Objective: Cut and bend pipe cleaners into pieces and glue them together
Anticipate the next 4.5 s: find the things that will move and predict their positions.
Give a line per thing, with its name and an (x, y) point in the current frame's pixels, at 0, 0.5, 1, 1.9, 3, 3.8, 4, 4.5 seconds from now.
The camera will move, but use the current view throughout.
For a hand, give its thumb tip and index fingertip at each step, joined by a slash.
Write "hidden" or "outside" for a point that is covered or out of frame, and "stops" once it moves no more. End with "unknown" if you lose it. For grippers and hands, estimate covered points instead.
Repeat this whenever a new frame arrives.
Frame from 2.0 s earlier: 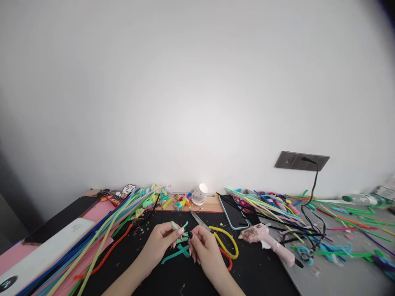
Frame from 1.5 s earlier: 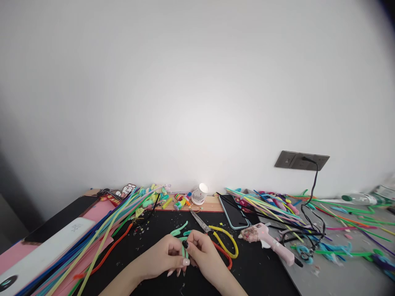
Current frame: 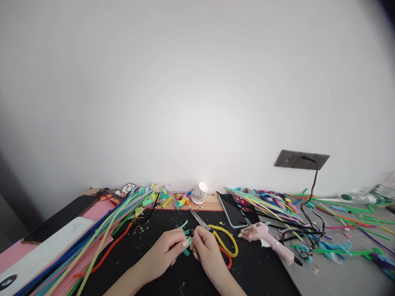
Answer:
mint green pipe cleaner piece: (183, 225) (183, 225) (182, 227) (185, 232) (181, 232) (183, 259) (182, 265) (186, 245)
left hand: (189, 239)/(183, 258) (185, 237)/(183, 251) (177, 223)/(180, 235) (183, 232)/(183, 228) (185, 231)/(182, 243) (187, 270)/(183, 281) (184, 276)/(179, 287) (185, 254)/(179, 262)
right hand: (192, 231)/(196, 247) (194, 230)/(197, 247) (197, 230)/(201, 244) (196, 229)/(194, 235) (192, 232)/(193, 246) (184, 248)/(191, 263) (182, 254)/(191, 266) (191, 239)/(199, 251)

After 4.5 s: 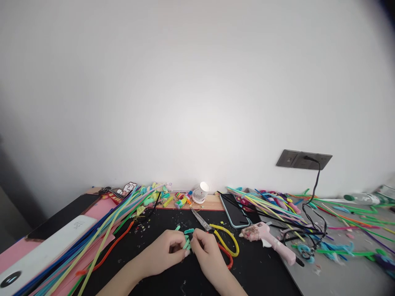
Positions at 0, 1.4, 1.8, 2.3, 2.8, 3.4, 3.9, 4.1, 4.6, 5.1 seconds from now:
mint green pipe cleaner piece: (187, 243) (194, 224) (188, 244) hidden hidden hidden hidden hidden hidden hidden
teal pipe cleaner piece: hidden (181, 245) (175, 218) (182, 231) (184, 235) (188, 255) (190, 239) (188, 235) stops
left hand: (186, 253)/(180, 261) (180, 254)/(175, 251) (177, 222)/(172, 229) (185, 227)/(185, 233) (189, 241)/(182, 249) (190, 264)/(183, 272) (186, 237)/(184, 249) (185, 235)/(182, 250) (186, 236)/(182, 252) (186, 235)/(186, 249)
right hand: (193, 237)/(200, 249) (201, 230)/(195, 224) (197, 240)/(192, 237) (190, 240)/(191, 250) (193, 231)/(198, 244) (186, 240)/(196, 252) (195, 230)/(200, 244) (193, 232)/(197, 244) (195, 233)/(200, 247) (195, 234)/(196, 248)

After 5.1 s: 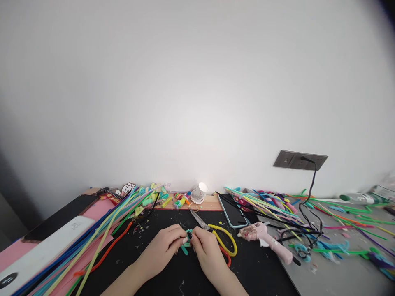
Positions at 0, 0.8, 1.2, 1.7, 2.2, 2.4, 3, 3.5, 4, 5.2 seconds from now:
pink hot glue gun: (262, 234) (261, 234) (261, 215) (210, 226) (203, 233) (204, 232) (204, 233) (206, 233) (205, 234) (212, 228)
teal pipe cleaner piece: (189, 234) (182, 223) (183, 224) (192, 242) (193, 241) (191, 240) (189, 252) (189, 247) (193, 258) (181, 221)
left hand: (185, 236)/(185, 249) (176, 226)/(182, 224) (179, 226)/(179, 231) (189, 242)/(191, 246) (190, 238)/(187, 242) (189, 240)/(185, 246) (190, 251)/(187, 257) (191, 247)/(188, 253) (193, 256)/(188, 261) (175, 225)/(177, 234)
right hand: (193, 234)/(194, 248) (263, 241)/(269, 244) (254, 218)/(259, 222) (201, 240)/(202, 226) (195, 242)/(194, 228) (196, 244)/(196, 231) (198, 241)/(197, 233) (198, 242)/(196, 231) (197, 242)/(198, 234) (208, 235)/(205, 227)

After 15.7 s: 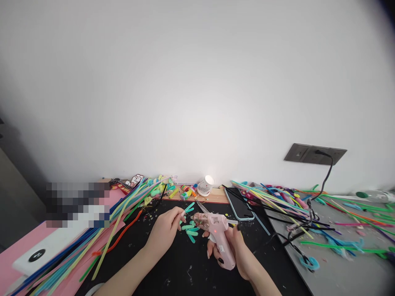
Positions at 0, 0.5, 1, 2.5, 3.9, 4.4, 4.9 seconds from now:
right hand: (232, 223)/(208, 234) (211, 230)/(210, 237) (210, 230)/(207, 229) (212, 236)/(216, 241) (211, 235)/(217, 243) (212, 233)/(215, 242) (211, 236)/(212, 242)

